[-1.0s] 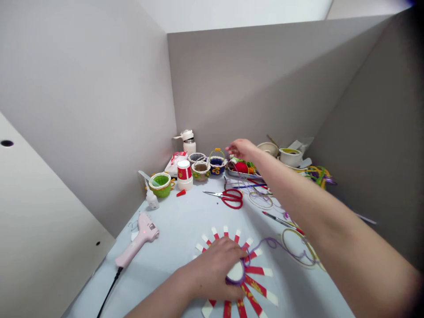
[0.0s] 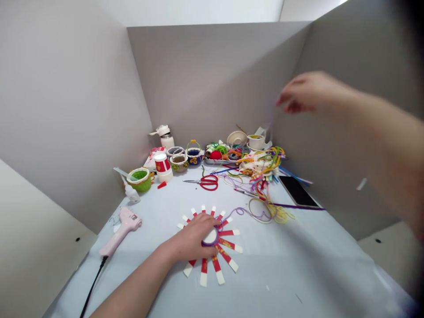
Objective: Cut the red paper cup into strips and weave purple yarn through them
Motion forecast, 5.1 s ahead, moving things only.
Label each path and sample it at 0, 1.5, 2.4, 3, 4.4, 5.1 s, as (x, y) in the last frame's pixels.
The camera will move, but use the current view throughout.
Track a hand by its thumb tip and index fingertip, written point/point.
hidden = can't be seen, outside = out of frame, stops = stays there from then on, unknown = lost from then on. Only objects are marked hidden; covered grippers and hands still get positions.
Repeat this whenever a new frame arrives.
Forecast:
purple yarn: hidden (229, 223) (234, 236) (235, 238) (224, 223) (228, 229)
left hand: (214, 252)/(223, 227) (215, 249)/(216, 222) (208, 253)/(214, 225) (207, 245)/(214, 230) (202, 242)/(215, 219) (214, 247)/(220, 224)

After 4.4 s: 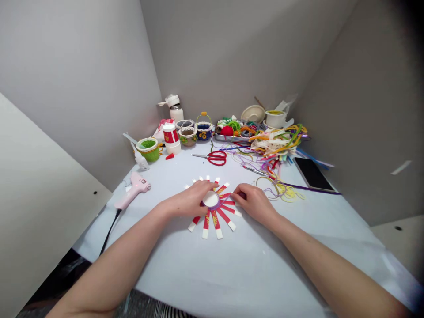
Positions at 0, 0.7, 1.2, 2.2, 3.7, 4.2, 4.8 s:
purple yarn: (229, 195) (233, 201) (229, 211) (230, 236) (232, 199) (234, 226) (234, 213)
left hand: (206, 208)/(221, 190) (217, 214)/(225, 195) (206, 207)/(218, 187) (204, 209)/(215, 190) (208, 211)/(220, 194) (203, 210)/(218, 197) (203, 210)/(217, 198)
right hand: (234, 195)/(236, 199) (237, 200)/(236, 204) (235, 212)/(232, 217) (237, 237)/(236, 247) (236, 199)/(236, 203) (241, 227)/(242, 238) (240, 210)/(239, 217)

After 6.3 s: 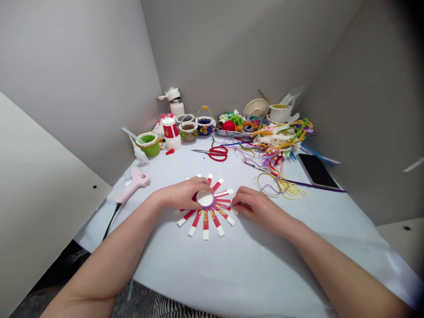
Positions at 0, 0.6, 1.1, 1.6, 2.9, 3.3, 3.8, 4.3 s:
purple yarn: (230, 206) (228, 226) (229, 198) (229, 197) (235, 214) (231, 195) stops
left hand: (203, 207)/(214, 198) (199, 205)/(213, 198) (202, 206)/(217, 199) (212, 206)/(219, 185) (205, 201)/(216, 190) (204, 206)/(219, 196) (212, 206)/(220, 185) (211, 203)/(220, 186)
right hand: (235, 206)/(232, 210) (239, 230)/(242, 239) (233, 194)/(237, 200) (233, 195)/(235, 200) (242, 215)/(240, 224) (236, 194)/(238, 200) (234, 194)/(237, 199) (240, 197)/(236, 200)

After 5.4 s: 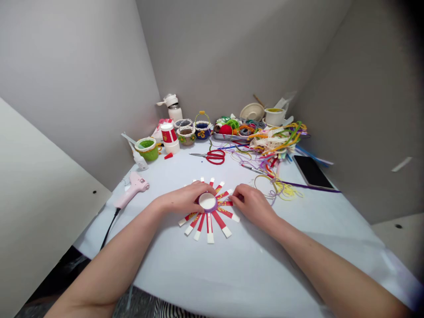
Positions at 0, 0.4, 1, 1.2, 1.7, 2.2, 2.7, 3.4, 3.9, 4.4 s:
red paper cup cut into strips: (207, 202) (211, 197) (208, 197) (206, 198) (207, 198) (210, 198) (211, 196) (207, 197) (210, 202) (213, 195)
purple yarn: (230, 196) (229, 199) (233, 200) (233, 218) (234, 211) (231, 199) (231, 200) (230, 230) (232, 200) (231, 197)
left hand: (204, 208)/(217, 198) (209, 205)/(219, 183) (210, 204)/(216, 179) (206, 205)/(215, 184) (206, 206)/(215, 187) (209, 207)/(219, 188) (215, 204)/(217, 182) (205, 205)/(214, 189) (206, 210)/(218, 197) (209, 203)/(219, 190)
right hand: (233, 196)/(236, 202) (232, 197)/(236, 203) (239, 201)/(235, 205) (241, 217)/(238, 226) (240, 210)/(242, 216) (235, 199)/(239, 205) (234, 199)/(238, 204) (240, 229)/(241, 239) (236, 199)/(238, 205) (234, 198)/(237, 203)

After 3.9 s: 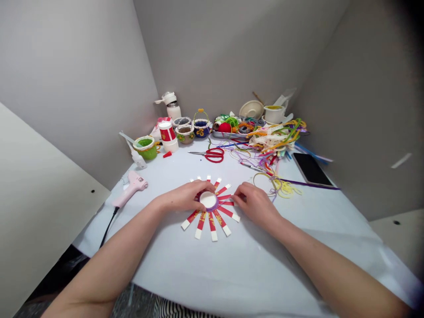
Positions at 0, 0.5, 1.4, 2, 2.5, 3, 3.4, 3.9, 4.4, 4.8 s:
purple yarn: (231, 199) (229, 196) (232, 210) (235, 207) (231, 197) (230, 197) (231, 215) (235, 206) (230, 196) (230, 195)
left hand: (204, 209)/(217, 196) (207, 202)/(217, 188) (209, 204)/(215, 183) (207, 206)/(213, 187) (209, 208)/(216, 189) (217, 207)/(220, 185) (210, 211)/(218, 187) (210, 212)/(219, 190) (211, 212)/(223, 191) (217, 208)/(220, 189)
right hand: (234, 198)/(237, 203) (232, 197)/(235, 202) (240, 208)/(236, 213) (240, 208)/(242, 215) (232, 195)/(238, 202) (232, 197)/(236, 201) (238, 214)/(236, 221) (242, 205)/(243, 212) (232, 197)/(236, 201) (233, 196)/(235, 201)

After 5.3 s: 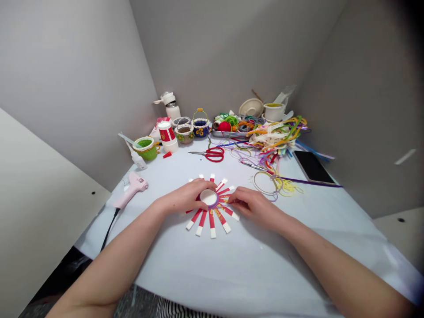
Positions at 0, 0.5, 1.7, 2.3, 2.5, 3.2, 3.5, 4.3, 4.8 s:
purple yarn: (227, 201) (230, 223) (231, 197) (232, 214) (233, 228) (231, 198) (230, 197) (233, 204) (229, 222)
left hand: (208, 207)/(219, 192) (203, 204)/(214, 189) (215, 201)/(218, 184) (208, 207)/(216, 192) (209, 206)/(216, 192) (210, 209)/(218, 196) (209, 206)/(221, 191) (208, 206)/(219, 191) (202, 204)/(216, 192)
right hand: (234, 204)/(230, 208) (241, 222)/(240, 234) (233, 197)/(237, 201) (241, 214)/(238, 222) (245, 232)/(245, 243) (235, 196)/(238, 202) (234, 196)/(238, 202) (239, 202)/(236, 206) (239, 226)/(240, 235)

